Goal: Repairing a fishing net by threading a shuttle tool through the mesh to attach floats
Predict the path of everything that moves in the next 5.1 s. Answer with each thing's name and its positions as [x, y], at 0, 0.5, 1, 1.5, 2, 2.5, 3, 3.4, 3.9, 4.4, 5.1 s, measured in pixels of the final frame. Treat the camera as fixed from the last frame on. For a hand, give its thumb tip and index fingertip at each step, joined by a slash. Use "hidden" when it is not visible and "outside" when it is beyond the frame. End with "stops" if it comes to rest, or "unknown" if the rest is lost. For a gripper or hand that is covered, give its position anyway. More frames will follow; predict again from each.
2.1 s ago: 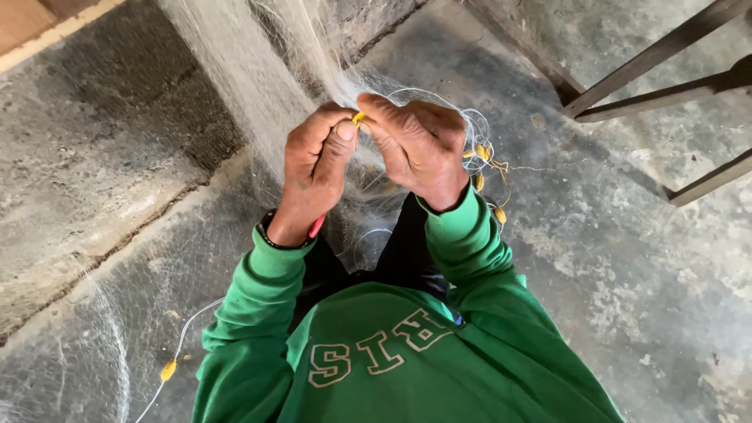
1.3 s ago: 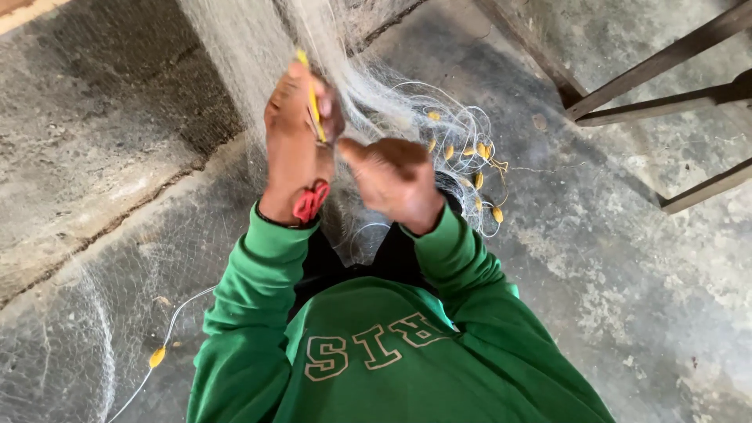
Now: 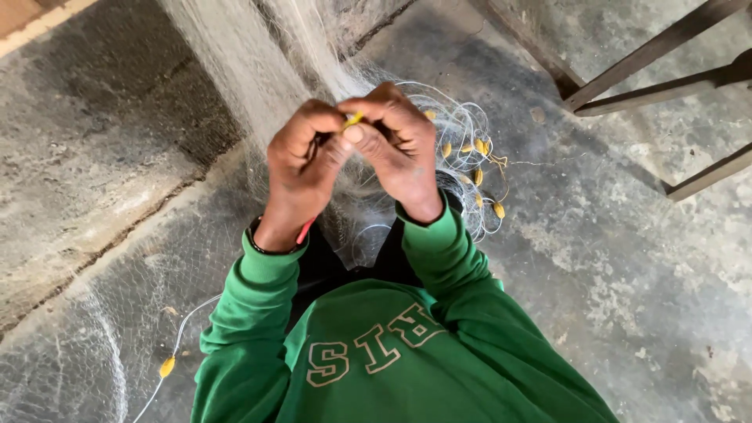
yellow netting shuttle: [353, 120] [371, 128] [378, 136] [378, 134] [377, 123] [355, 121] [391, 145] [398, 123] [443, 118] [437, 127] [411, 158]
white fishing net with yellow floats: [300, 85] [302, 84] [298, 77] [298, 96] [270, 82] [243, 74] [259, 85] [262, 75] [271, 73] [286, 71] [284, 69]
left hand: [352, 131]/[346, 136] [354, 147]/[344, 149] [308, 165]/[315, 144] [297, 182]/[289, 181] [283, 171]/[271, 178] [276, 163]/[263, 170] [283, 169]/[267, 174] [292, 167]/[277, 171] [294, 162]/[284, 161] [313, 155]/[303, 148] [312, 141]/[300, 137]
right hand: [357, 123]/[346, 110] [360, 134]/[353, 126] [382, 125]/[377, 143] [370, 128]/[369, 142] [377, 124]/[374, 136] [349, 123]/[349, 139] [379, 147]/[377, 158] [380, 121]/[376, 129] [426, 124]/[419, 140] [418, 131]/[417, 133] [402, 156]/[406, 160]

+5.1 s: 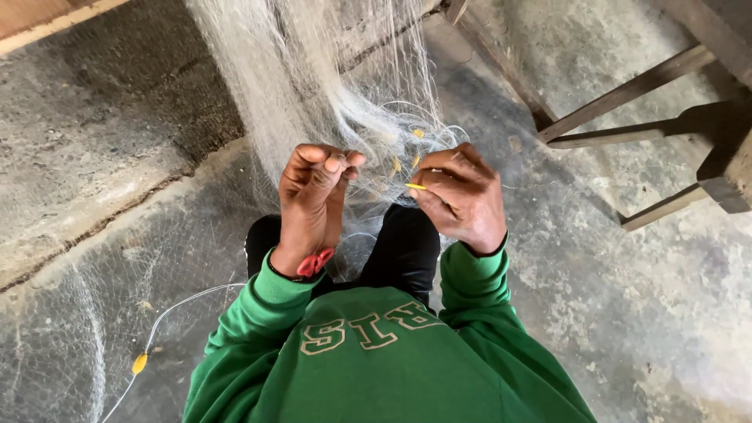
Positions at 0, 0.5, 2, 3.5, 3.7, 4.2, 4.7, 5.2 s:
yellow netting shuttle: [418, 187] [447, 189] [495, 184] [488, 192] [482, 197] [484, 193] [480, 193] [470, 192]
white fishing net with yellow floats: [320, 103] [325, 100] [324, 128] [340, 92] stops
left hand: [335, 164]/[325, 160] [342, 159]/[332, 160] [446, 192]/[447, 186] [385, 157]/[372, 154] [425, 155]/[402, 141] [397, 155]/[382, 156] [357, 158]/[344, 162] [355, 151]/[338, 152]
right hand: [411, 184]/[413, 188] [438, 189]/[436, 189] [501, 183]/[483, 180] [500, 192]/[476, 197] [491, 196]/[469, 200] [492, 194]/[471, 198] [487, 195]/[468, 198] [478, 192]/[457, 196]

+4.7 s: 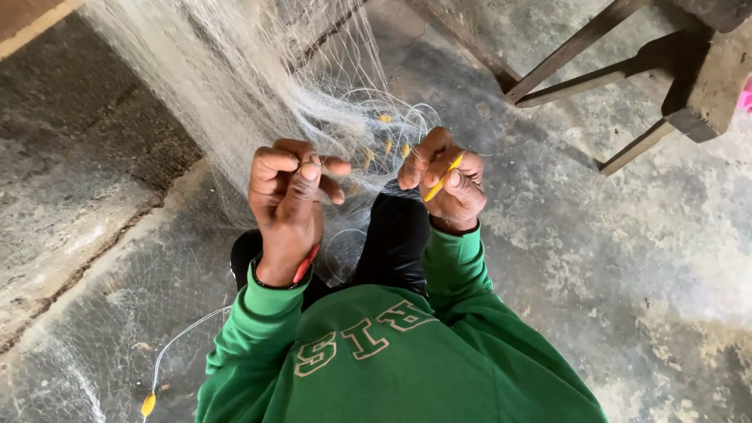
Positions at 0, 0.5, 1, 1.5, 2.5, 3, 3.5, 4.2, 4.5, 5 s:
yellow netting shuttle: [444, 177] [433, 178] [431, 177] [426, 179] [424, 183] [421, 186] [419, 197] [416, 198] stops
white fishing net with yellow floats: [270, 103] [271, 100] [269, 103] [264, 107] [263, 109] [264, 107] [263, 113] stops
left hand: [306, 168]/[293, 175] [303, 161]/[286, 165] [304, 164]/[281, 165] [301, 165]/[278, 168] [306, 174]/[280, 166] [307, 190]/[297, 170] [339, 198]/[309, 173] [323, 204]/[299, 186] [331, 201]/[307, 187] [333, 205]/[309, 189]
right hand: [451, 178]/[433, 185] [441, 177]/[422, 185] [439, 175]/[420, 183] [433, 176]/[414, 186] [433, 177]/[414, 187] [430, 182]/[412, 192] [431, 195]/[412, 204] [426, 196]/[409, 204] [424, 198]/[407, 206] [419, 193]/[402, 202]

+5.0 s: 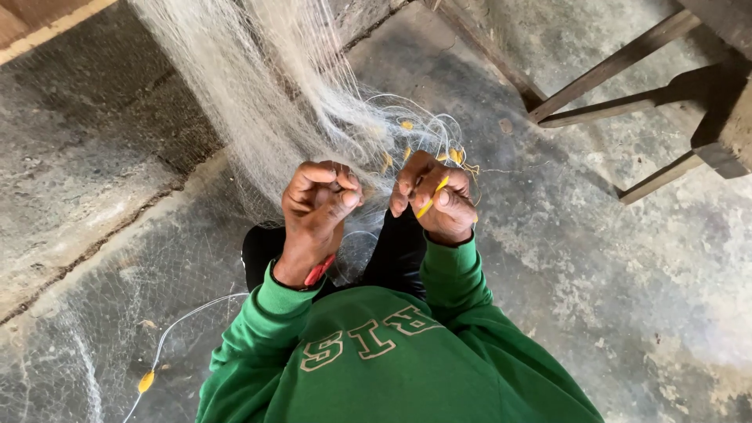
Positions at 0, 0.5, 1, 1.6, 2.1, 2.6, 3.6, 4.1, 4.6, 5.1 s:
yellow netting shuttle: [432, 197] [427, 171] [411, 170] [362, 166] [377, 150] [384, 120] [449, 133] [410, 146] [448, 182] [412, 186]
white fishing net with yellow floats: [298, 103] [298, 128] [306, 136] [297, 140] [303, 122] [301, 122] [302, 136] [299, 131] [312, 132] [306, 133]
left hand: [355, 200]/[333, 181] [343, 208]/[318, 190] [342, 207]/[319, 195] [371, 208]/[352, 188] [361, 173]/[361, 173] [345, 177]/[346, 177] [337, 188]/[343, 188] [375, 203]/[374, 173] [365, 201]/[367, 206] [331, 200]/[336, 212]
right hand: [441, 196]/[422, 203] [436, 166]/[409, 168] [426, 161]/[404, 166] [392, 152]/[372, 153] [405, 144]/[382, 136] [418, 107]/[389, 99] [475, 123]/[464, 123] [436, 131]/[423, 134] [435, 184]/[423, 165] [387, 189]/[384, 185]

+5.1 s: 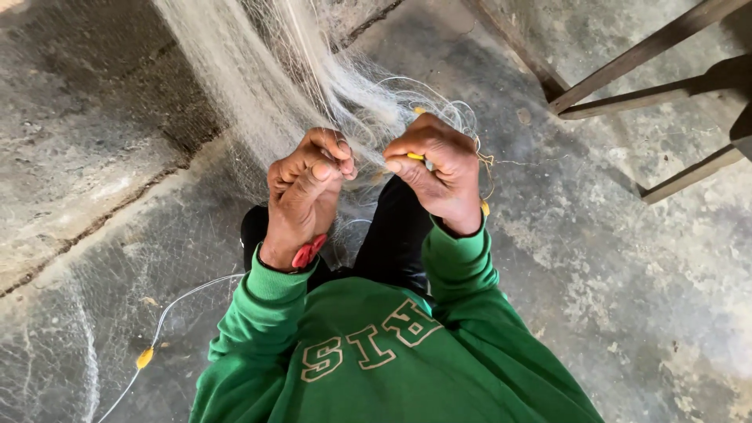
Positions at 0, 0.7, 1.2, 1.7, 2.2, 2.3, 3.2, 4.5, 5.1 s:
yellow netting shuttle: [416, 156] [434, 160] [363, 169] [358, 170] [352, 169] [352, 169] [360, 164] [395, 164] [402, 165]
white fishing net with yellow floats: [300, 92] [294, 97] [284, 102] [276, 103] [266, 94] [265, 92] [273, 93] [273, 97] [276, 99]
left hand: [326, 170]/[333, 186] [328, 173]/[307, 151] [323, 169]/[285, 142] [315, 162]/[277, 143] [313, 164]/[272, 145] [311, 163]/[272, 145] [325, 165]/[286, 144] [312, 159]/[273, 147] [307, 161]/[273, 150]
right hand: [387, 159]/[385, 155] [415, 140]/[405, 165] [332, 163]/[329, 169] [327, 164]/[331, 170] [320, 161]/[325, 170] [320, 161]/[325, 170] [331, 155]/[334, 167] [368, 161]/[373, 170] [379, 159]/[382, 169]

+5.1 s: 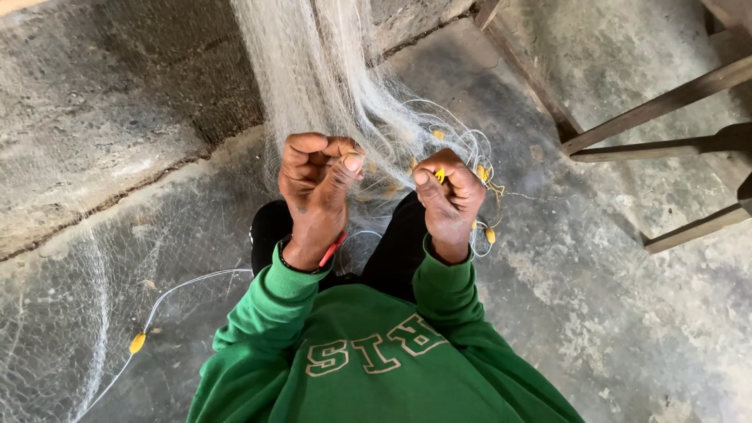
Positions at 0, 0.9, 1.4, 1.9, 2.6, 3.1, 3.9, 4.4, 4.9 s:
yellow netting shuttle: [441, 176] [420, 177] [416, 158] [324, 173] [336, 207] [354, 154] [457, 251] [414, 286] [344, 179]
white fishing net with yellow floats: [335, 100] [339, 100] [327, 99] [307, 99] [312, 102] [322, 103] [325, 100] [324, 100] [324, 94]
left hand: [354, 160]/[324, 146] [335, 163]/[304, 151] [322, 169]/[296, 177] [312, 186]/[285, 193] [301, 161]/[275, 168] [297, 167]/[270, 169] [303, 169]/[279, 174] [296, 172]/[269, 181] [313, 191]/[279, 202]
right hand: [420, 168]/[420, 178] [421, 181]/[400, 163] [410, 154]/[395, 144] [327, 167]/[327, 169] [327, 225]/[320, 226] [356, 147]/[349, 149] [478, 272]/[458, 287] [417, 289]/[407, 296] [348, 176]/[347, 175]

